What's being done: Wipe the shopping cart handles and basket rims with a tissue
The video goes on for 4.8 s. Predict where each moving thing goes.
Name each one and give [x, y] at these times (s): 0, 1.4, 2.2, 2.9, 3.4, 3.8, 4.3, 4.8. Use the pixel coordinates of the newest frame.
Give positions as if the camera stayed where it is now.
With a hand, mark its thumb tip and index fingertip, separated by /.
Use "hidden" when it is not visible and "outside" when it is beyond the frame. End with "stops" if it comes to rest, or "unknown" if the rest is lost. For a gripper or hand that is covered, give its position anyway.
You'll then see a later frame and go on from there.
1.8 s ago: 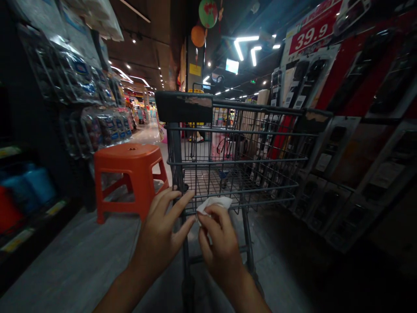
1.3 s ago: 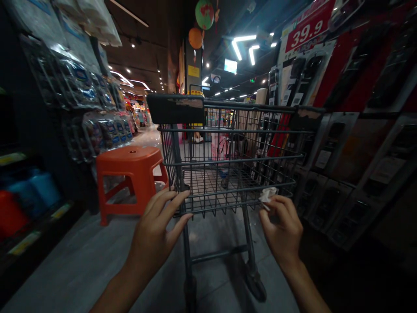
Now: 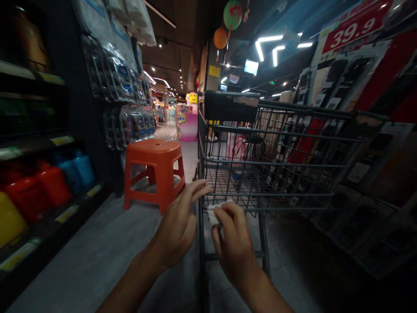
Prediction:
crumpled white tissue: [216, 212] [209, 213] [231, 221] [212, 186] [235, 196] [290, 194] [291, 194] [265, 204]
left hand: [190, 215]/[205, 183] [191, 219]/[202, 187] [196, 221]/[214, 195] [201, 219]/[213, 195] [196, 218]/[211, 193] [200, 214]/[210, 192] [204, 215]/[212, 186] [205, 216]/[209, 185]
right hand: [221, 222]/[210, 211] [220, 226]/[207, 216] [241, 223]/[229, 222] [219, 196]/[207, 194] [246, 205]/[232, 204] [297, 204]/[288, 200] [297, 203]/[294, 195] [270, 213]/[263, 207]

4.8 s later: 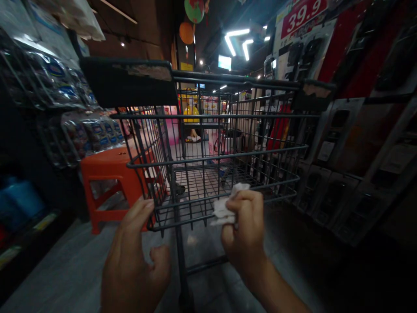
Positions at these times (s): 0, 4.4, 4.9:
crumpled white tissue: [227, 206] [231, 172] [152, 189]
right hand: [235, 216]/[223, 212] [229, 188]/[224, 161] [153, 203]/[134, 189]

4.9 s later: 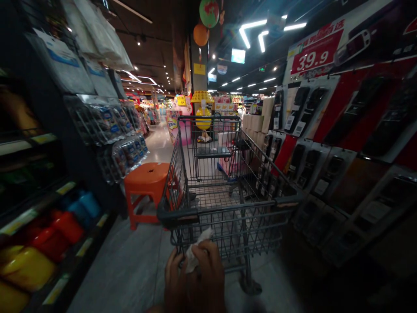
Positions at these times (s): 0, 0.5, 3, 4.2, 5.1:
crumpled white tissue: [196, 250] [236, 241] [197, 250] [216, 233] [227, 197]
left hand: [194, 270]/[197, 257] [192, 267]/[199, 258] [194, 263]/[200, 252] [164, 243]/[147, 235] [171, 204]/[164, 198]
right hand: [197, 257]/[190, 252] [245, 247]/[239, 240] [197, 256]/[192, 250] [215, 237]/[211, 233] [231, 211]/[230, 190]

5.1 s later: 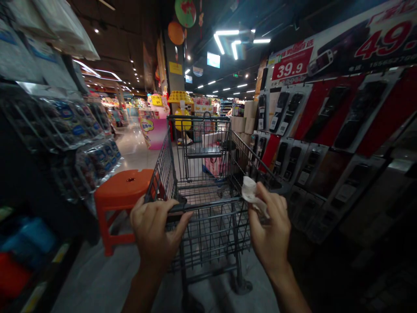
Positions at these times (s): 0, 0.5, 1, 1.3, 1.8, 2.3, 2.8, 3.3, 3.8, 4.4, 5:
crumpled white tissue: [252, 194] [281, 192] [204, 206] [192, 210] [280, 185] [240, 206] [246, 234] [284, 222] [262, 246] [295, 236] [260, 262]
left hand: [188, 210]/[178, 205] [180, 211]/[174, 204] [171, 218]/[176, 205] [168, 218]/[175, 205] [172, 215]/[177, 205] [190, 214]/[191, 205] [212, 220]/[211, 208] unknown
right hand: [256, 207]/[257, 186] [280, 207]/[276, 191] [216, 220]/[201, 198] [202, 217]/[189, 203] [290, 196]/[279, 180] [250, 220]/[242, 196] [259, 244]/[247, 224] [288, 230]/[283, 216] [266, 249]/[260, 242] [294, 237]/[290, 233] [266, 271]/[259, 261]

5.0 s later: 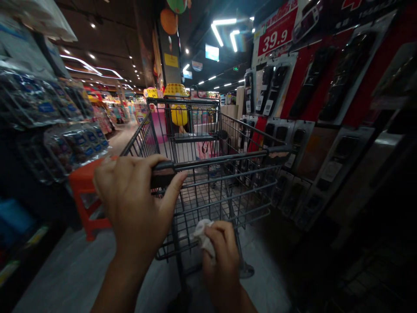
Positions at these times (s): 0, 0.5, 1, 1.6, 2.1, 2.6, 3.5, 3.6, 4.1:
crumpled white tissue: [205, 236] [226, 233] [235, 223] [239, 223] [232, 224] [221, 213] [266, 197] [245, 195] [189, 247]
left hand: [181, 174]/[168, 160] [186, 179]/[177, 162] [190, 180]/[172, 161] [191, 182]/[172, 160] unknown
right hand: [212, 246]/[200, 233] [235, 241]/[224, 228] [244, 232]/[234, 221] [248, 232]/[237, 220] [240, 236]/[230, 222] [231, 223]/[221, 208] [267, 207]/[259, 198] [254, 202]/[246, 190] [203, 253]/[187, 241]

